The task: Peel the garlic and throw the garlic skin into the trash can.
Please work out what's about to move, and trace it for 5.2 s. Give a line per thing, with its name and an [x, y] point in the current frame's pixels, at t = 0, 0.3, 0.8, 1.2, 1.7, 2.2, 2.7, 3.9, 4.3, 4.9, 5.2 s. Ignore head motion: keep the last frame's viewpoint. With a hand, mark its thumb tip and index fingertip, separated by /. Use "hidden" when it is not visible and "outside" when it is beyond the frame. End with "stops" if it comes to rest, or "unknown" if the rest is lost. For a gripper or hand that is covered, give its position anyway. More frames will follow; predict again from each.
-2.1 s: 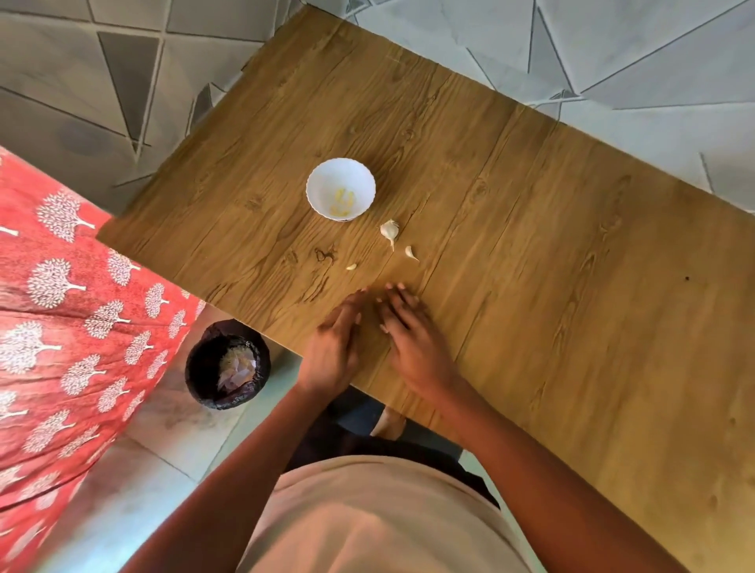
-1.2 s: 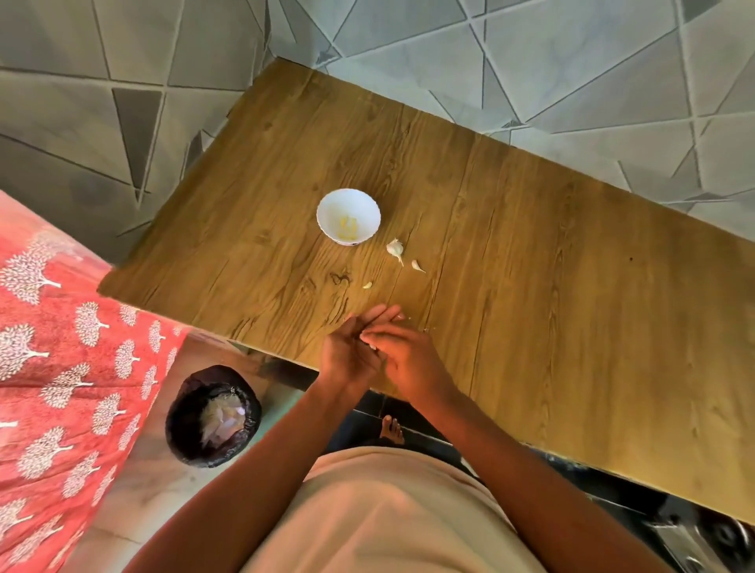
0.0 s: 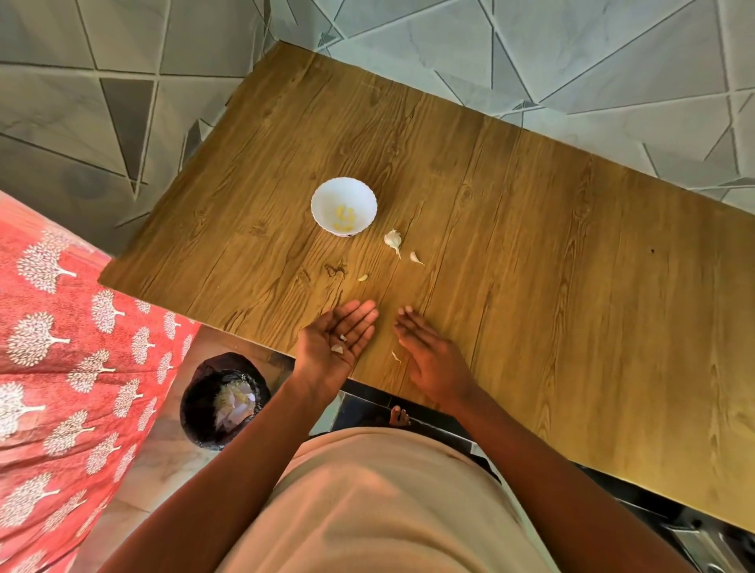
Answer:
bunch of garlic skin scraps: [337, 347] [338, 348] [336, 350] [337, 350] [338, 349] [335, 352] [272, 369] hidden hidden hidden hidden
thin sliver of garlic skin: [395, 356] [395, 356] [392, 366] hidden hidden hidden [332, 356] hidden hidden hidden hidden
left hand: [334, 312]/[362, 307] [335, 312]/[363, 308] [334, 315]/[364, 313] [333, 312]/[364, 315] [335, 311]/[367, 315] [335, 312]/[367, 316] [263, 336]/[297, 327] [189, 412]/[207, 398] [176, 421]/[202, 406] [174, 415]/[188, 405] [146, 409]/[154, 401]
right hand: [408, 352]/[398, 323] [427, 344]/[417, 313] [399, 369]/[391, 351] [404, 373]/[393, 358] [412, 351]/[412, 341] [405, 347]/[404, 342] [327, 354]/[334, 343] [210, 405]/[212, 400] [197, 420]/[189, 413] [201, 394]/[208, 401] [167, 387]/[164, 384]

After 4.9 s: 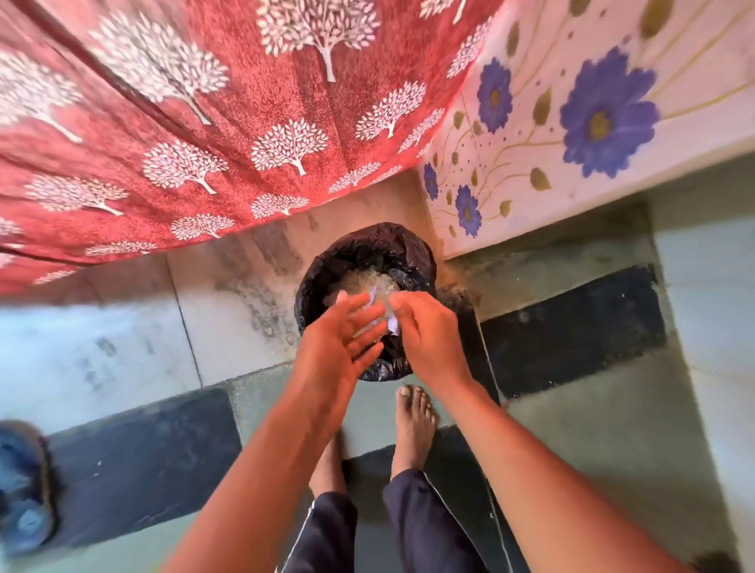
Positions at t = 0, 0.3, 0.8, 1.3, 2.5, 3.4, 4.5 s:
left hand: [347, 295]/[375, 297] outside/[689, 504] unknown
right hand: [400, 296]/[390, 311] outside unknown

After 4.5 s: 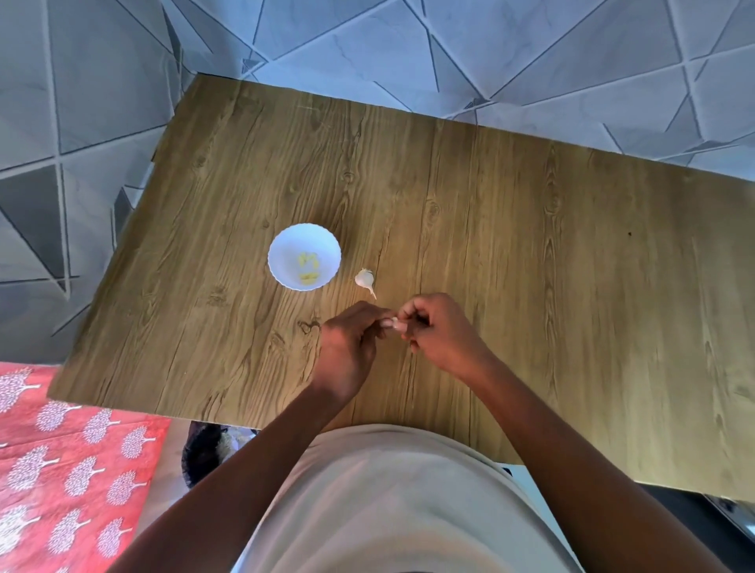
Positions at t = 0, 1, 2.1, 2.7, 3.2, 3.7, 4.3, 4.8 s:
curved garlic clove: [395, 323] [397, 334] [396, 343] [406, 342] [400, 335] stops
left hand: [366, 327]/[390, 315] [388, 337]/[394, 331] [385, 339]/[398, 334] [388, 341]/[400, 335] [394, 335]/[401, 326] [391, 339]/[390, 335] [380, 338]/[383, 340] [377, 335]/[383, 328]
right hand: [396, 325]/[396, 327] [407, 342]/[402, 342] [399, 345]/[399, 344] [410, 343]/[404, 348] [406, 334]/[404, 328] [400, 337]/[399, 335] stops

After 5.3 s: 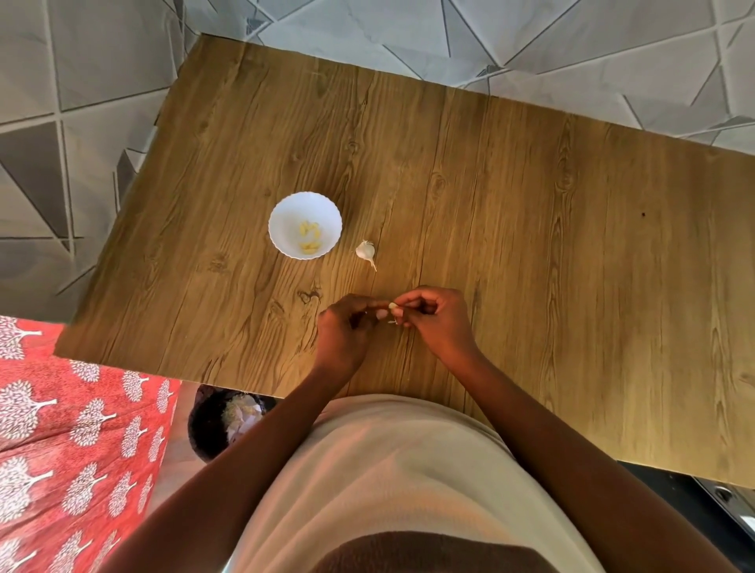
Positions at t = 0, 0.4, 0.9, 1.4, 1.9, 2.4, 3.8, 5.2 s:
curved garlic clove: [392, 306] [390, 310] [389, 312] [392, 307] [397, 305] [402, 303] [397, 312] [326, 292]
left hand: [380, 314]/[386, 304] [381, 310]/[382, 303] [385, 314]/[386, 305] [383, 309]/[389, 297] [396, 312]/[389, 292] [397, 309]/[395, 299] [388, 308]/[386, 301] [314, 346]/[332, 324]
right hand: [395, 311]/[395, 304] [394, 309]/[392, 300] [391, 312]/[394, 305] [399, 305]/[394, 295] [402, 306]/[398, 291] [400, 308]/[407, 301] [401, 314]/[401, 303] [376, 293]/[361, 279]

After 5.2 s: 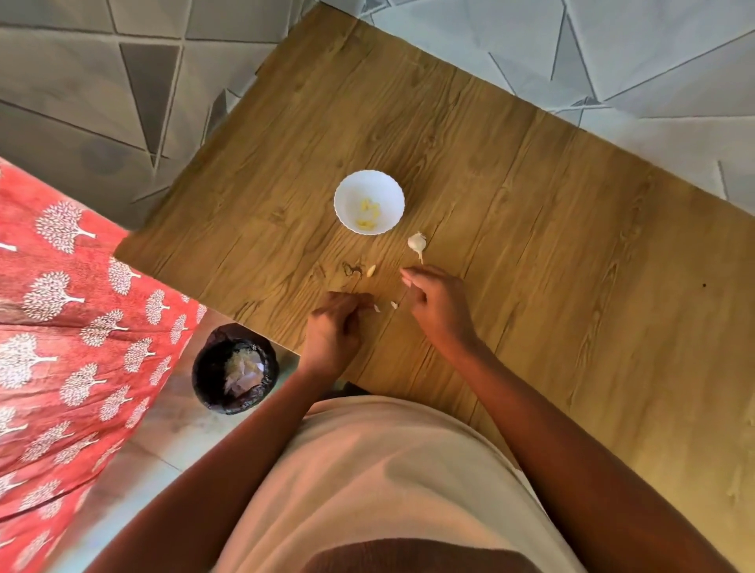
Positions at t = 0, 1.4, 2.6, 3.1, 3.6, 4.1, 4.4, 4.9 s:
bunch of garlic skin scraps: [394, 305] hidden [363, 320] [324, 321] [318, 331] [321, 334] [301, 354] [169, 389]
flake of garlic skin: [376, 308] [376, 308] [376, 308] [376, 308] [401, 337] [393, 338] [356, 346] [162, 376]
left hand: [345, 318]/[369, 302] [345, 322]/[349, 297] [356, 280]/[407, 283] [316, 280]/[364, 278] [309, 288]/[361, 288] [310, 295]/[362, 291] [287, 314]/[338, 306] [141, 359]/[178, 340]
right hand: [418, 285]/[407, 268] [401, 361]/[398, 344] [400, 312]/[392, 304] [360, 380]/[380, 338] [389, 347]/[395, 332] [397, 341]/[396, 340] [364, 348]/[360, 342] [167, 374]/[161, 377]

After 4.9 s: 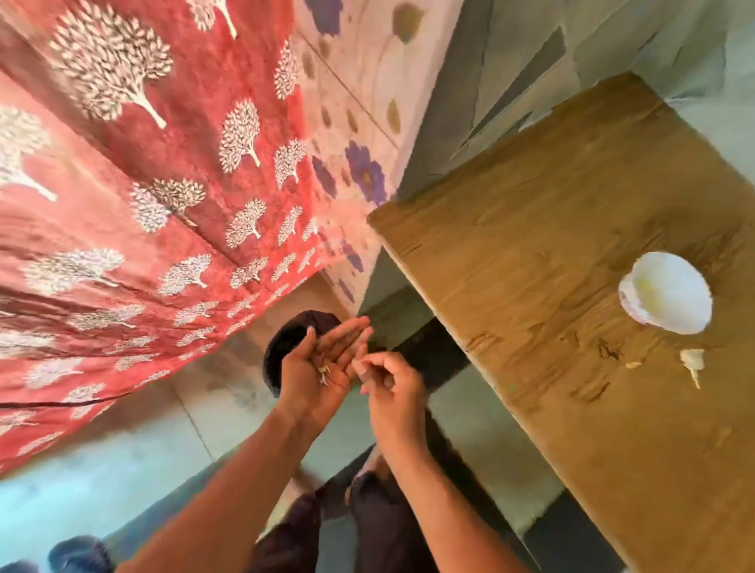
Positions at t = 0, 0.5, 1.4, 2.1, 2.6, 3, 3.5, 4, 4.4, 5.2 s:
garlic bulb with stem: [692, 359] [692, 359] [692, 359] [692, 359] [692, 359] [692, 359] [692, 359] [693, 359] [665, 367] [676, 371]
curved garlic clove: [632, 364] [632, 364] [632, 364] [632, 364] [632, 364] [632, 364] [665, 292] hidden hidden hidden
bunch of garlic skin scraps: [322, 373] [295, 364] hidden hidden hidden hidden hidden hidden hidden hidden
flake of garlic skin: [357, 365] [300, 344] hidden hidden hidden hidden hidden hidden hidden hidden
left hand: [320, 329]/[365, 328] [281, 348]/[304, 342] [276, 344]/[302, 345] [295, 342]/[304, 339] [484, 403]/[489, 384] [632, 384]/[648, 364] [646, 313]/[674, 307] [700, 359]/[710, 359] [696, 368]/[700, 364] [707, 382]/[718, 369]
right hand: [358, 364]/[354, 366] [307, 347]/[299, 343] [303, 351]/[305, 344] [316, 344]/[312, 338] [522, 412]/[523, 398] [676, 442]/[685, 419] [678, 443]/[683, 424] [724, 387]/[737, 368] [711, 382]/[714, 358] [717, 382]/[721, 368]

